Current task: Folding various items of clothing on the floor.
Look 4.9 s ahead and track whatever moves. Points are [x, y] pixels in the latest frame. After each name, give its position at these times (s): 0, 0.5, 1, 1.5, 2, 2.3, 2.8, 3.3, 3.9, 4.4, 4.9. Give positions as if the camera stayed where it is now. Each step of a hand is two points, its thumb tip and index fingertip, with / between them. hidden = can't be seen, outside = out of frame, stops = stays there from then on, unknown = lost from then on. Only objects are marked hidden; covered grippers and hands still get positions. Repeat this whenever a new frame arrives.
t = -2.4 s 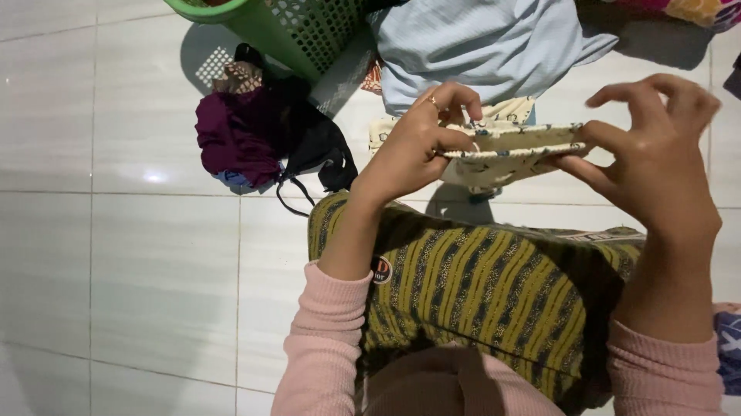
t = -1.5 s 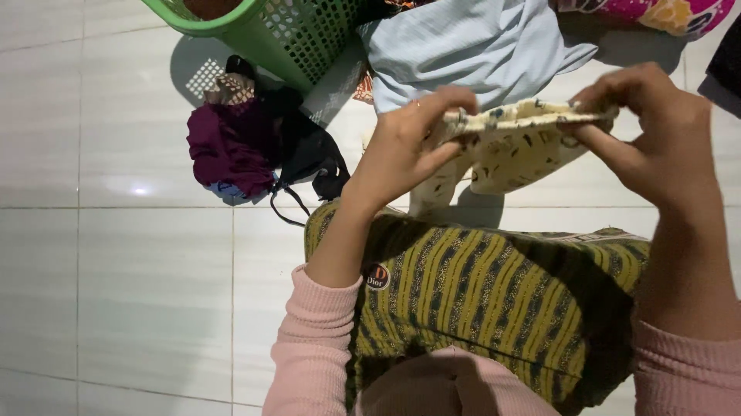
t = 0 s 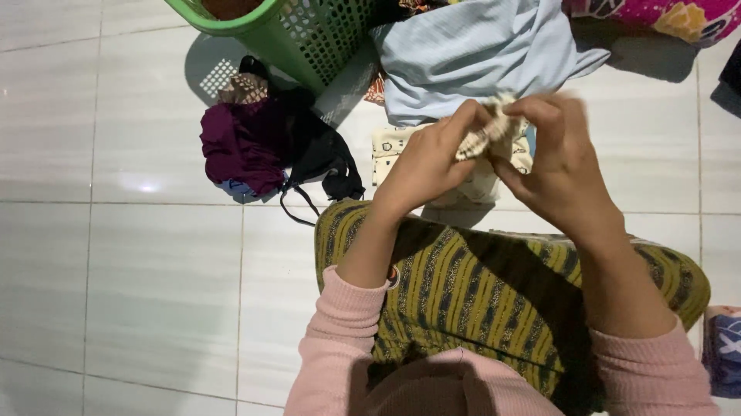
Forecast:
cream printed pants: [486, 139] [503, 143] [507, 132] [440, 156] [453, 166] [454, 171] [461, 174] [434, 169] hidden hidden hidden
cream printed shirt with blue collar: [399, 150] [399, 150] [399, 150] [399, 150] [399, 150] [399, 150] [399, 150] [441, 150] [383, 165] [408, 176] [433, 182]
left hand: [478, 167]/[483, 115] [442, 170]/[446, 144] [370, 133]/[363, 121] [444, 159]/[434, 123] [417, 177]/[405, 136] [417, 178]/[401, 141] [459, 216]/[463, 169] [477, 212]/[442, 171] [400, 179]/[411, 188] [396, 184]/[413, 206] [420, 167]/[411, 194]
right hand: [491, 159]/[509, 105] [523, 116]/[538, 93] [617, 98]/[642, 85] [459, 176]/[459, 150] [480, 154]/[478, 152] [486, 156]/[498, 159] [486, 168]/[528, 159] [470, 168]/[486, 154] [411, 148]/[406, 142] [416, 178]/[414, 158] [435, 177]/[479, 154]

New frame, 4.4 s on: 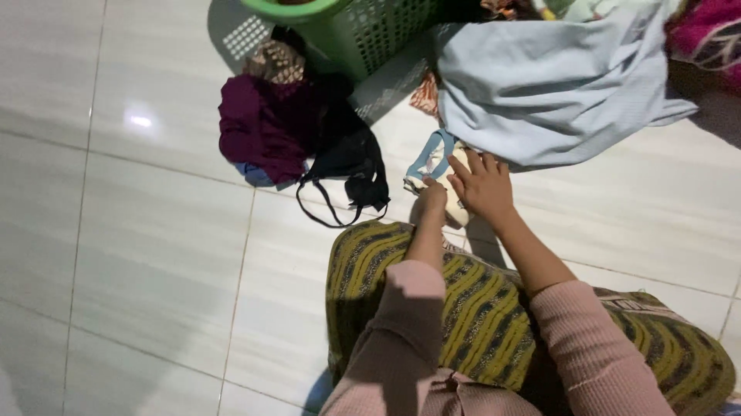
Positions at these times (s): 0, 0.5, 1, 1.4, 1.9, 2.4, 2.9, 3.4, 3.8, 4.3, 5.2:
cream printed shirt with blue collar: [449, 179] [471, 186] [500, 187] [518, 232] stops
light blue garment: [553, 90] [553, 90] [553, 90] [547, 81] [540, 117] stops
pale green floral garment: [585, 9] [585, 9] [585, 9] [585, 9] outside [511, 61] [428, 137] [335, 148] [258, 134] [230, 138] [259, 133]
left hand: [421, 175]/[434, 200] [449, 161]/[433, 186] [487, 161]/[457, 164] [489, 161]/[470, 156] [458, 111]/[474, 110] [442, 124]/[458, 122] [386, 173]/[381, 132] [301, 151]/[286, 121] [228, 164]/[214, 153] [285, 161]/[256, 126] [514, 210]/[485, 167]
right hand: [449, 176]/[450, 154] [467, 177]/[517, 159] [513, 173]/[524, 185] [556, 129]/[573, 119] [540, 82]/[531, 67] [538, 148]/[525, 138] [426, 195]/[418, 159] [355, 155]/[352, 137] [349, 149]/[354, 125] [301, 158]/[303, 125] [555, 220]/[571, 204]

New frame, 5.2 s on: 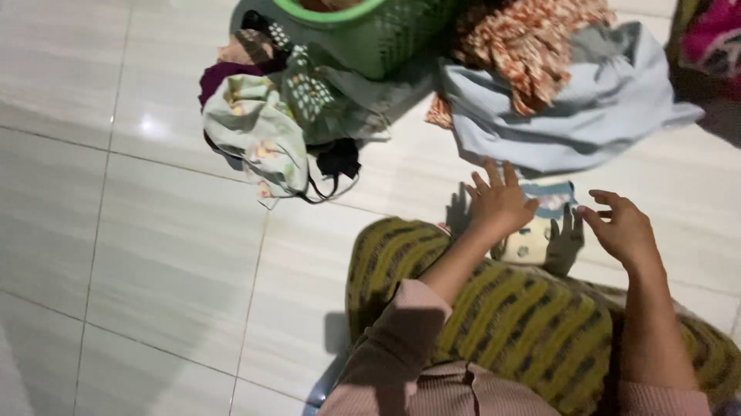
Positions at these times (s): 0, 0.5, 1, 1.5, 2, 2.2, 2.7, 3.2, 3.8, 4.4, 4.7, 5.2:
cream printed shirt with blue collar: [538, 225] [549, 216] [563, 232] [555, 231] [555, 231] [555, 231] [555, 231] hidden hidden hidden hidden hidden
folded clothes stack with blue bear shirt: outside outside outside outside [737, 375] outside outside [561, 189] [520, 202] [478, 143] [466, 129] [431, 156]
left hand: [535, 202]/[504, 161] [549, 217]/[496, 191] [567, 195]/[530, 162] outside outside outside [593, 176]/[586, 160] [481, 185]/[469, 177] [515, 189]/[482, 172] [441, 116]/[450, 125] [452, 138]/[441, 126] [423, 160]/[405, 149]
right hand: [577, 210]/[591, 193] [575, 228]/[595, 210] [590, 223]/[617, 208] outside [722, 386]/[718, 388] outside/[728, 385] outside [583, 207]/[571, 187] [537, 210]/[530, 215] [492, 128]/[497, 122] [494, 127]/[490, 121] [451, 143]/[448, 139]

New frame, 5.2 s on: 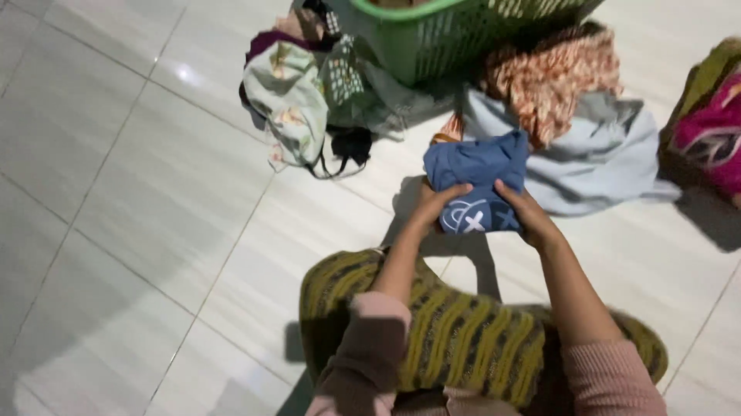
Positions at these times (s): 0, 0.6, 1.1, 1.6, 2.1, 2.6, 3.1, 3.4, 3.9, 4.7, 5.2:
light blue garment: [591, 156] [591, 156] [591, 156] [591, 156] [591, 156] [591, 156] [591, 156] [583, 207] [521, 232] [539, 237] [504, 225]
folded clothes stack with blue bear shirt: [477, 185] [434, 181] [385, 205] [363, 201] [313, 206] [299, 190] [322, 181] stops
orange patterned garment: [550, 75] [550, 75] [550, 75] [550, 75] [550, 75] [550, 75] [550, 75] [551, 117] [532, 121] stops
gray garment: [596, 107] [596, 107] [596, 107] [596, 107] [596, 107] [596, 107] [596, 107] [596, 107] [596, 107] [596, 107] [577, 141]
left hand: [468, 186]/[451, 173] [436, 172]/[428, 172] [398, 203]/[389, 202] [360, 180]/[360, 197] [325, 199]/[303, 214] [375, 198]/[333, 179] [352, 204]/[313, 180] [415, 223]/[376, 182] [477, 245]/[460, 215] [498, 257]/[495, 242] [470, 235]/[478, 181]
right hand: [498, 180]/[491, 176] [465, 159]/[475, 136] [426, 189]/[430, 174] [398, 184]/[412, 161] [357, 195]/[370, 169] [379, 212]/[377, 189] [529, 159]/[538, 127] [523, 219]/[530, 213] [507, 188]/[520, 142] [554, 176]/[561, 165] [577, 170]/[601, 173]

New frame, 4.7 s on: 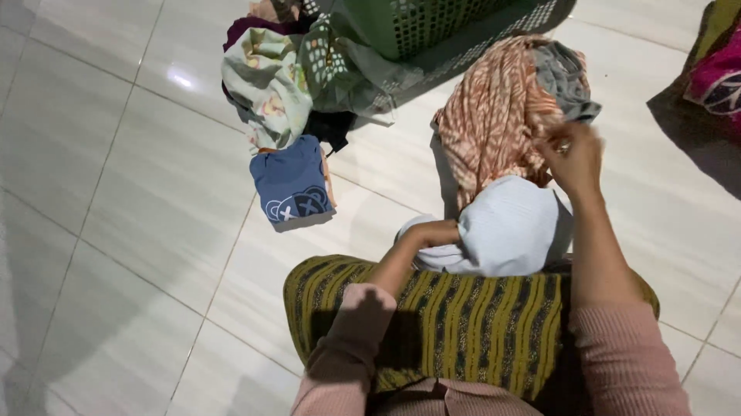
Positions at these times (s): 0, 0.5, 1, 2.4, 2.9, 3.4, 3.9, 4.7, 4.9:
light blue garment: [509, 229] [462, 227] [462, 227] [462, 227] [499, 227] [547, 225] [526, 259] stops
orange patterned garment: [498, 116] [498, 116] [498, 116] [498, 116] [489, 125] [597, 149] [541, 182] stops
gray garment: [564, 81] [544, 120] [533, 200] [357, 150] [393, 170] [396, 177] [428, 190] [454, 160] [440, 164]
left hand: [476, 245]/[474, 229] [448, 225]/[452, 168] [483, 236]/[488, 212] [342, 193]/[339, 148] [384, 181]/[368, 131] [367, 182]/[360, 126] [428, 214]/[433, 160] [374, 160]/[363, 158] [378, 149]/[382, 146]
right hand: [528, 159]/[535, 147] [550, 152]/[575, 154] [540, 223]/[553, 195] [450, 193]/[464, 144] [459, 231]/[457, 185] [550, 201]/[561, 188] [480, 184]/[470, 160] [589, 142]/[589, 119] [553, 158]/[565, 130]

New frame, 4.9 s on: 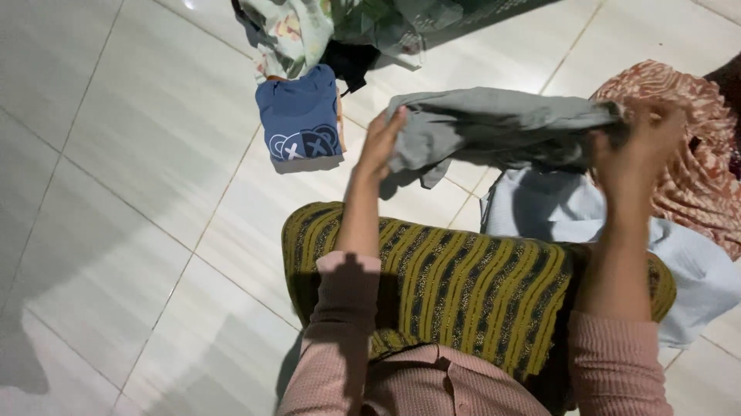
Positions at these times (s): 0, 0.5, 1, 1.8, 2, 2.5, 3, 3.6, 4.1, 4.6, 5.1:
gray garment: [498, 127] [503, 127] [490, 144] [516, 146] [515, 139] [516, 159] [519, 147] [534, 123] [464, 118] [547, 97] [529, 67]
left hand: [405, 111]/[407, 109] [461, 158]/[447, 117] [398, 110]/[409, 105] [394, 144]/[391, 132] [388, 127]/[397, 121] [510, 204]/[532, 176] [494, 187]/[502, 156] [364, 113]/[373, 114] [430, 127]/[463, 127] [366, 151]/[363, 150] [305, 92]/[304, 72]
right hand: [600, 137]/[621, 107] [478, 149]/[481, 152] [553, 118]/[540, 107] [630, 109]/[584, 115] [693, 110]/[621, 113] [485, 159]/[487, 156] [494, 164]/[498, 149] [593, 134]/[608, 121] [472, 160]/[477, 140] unknown

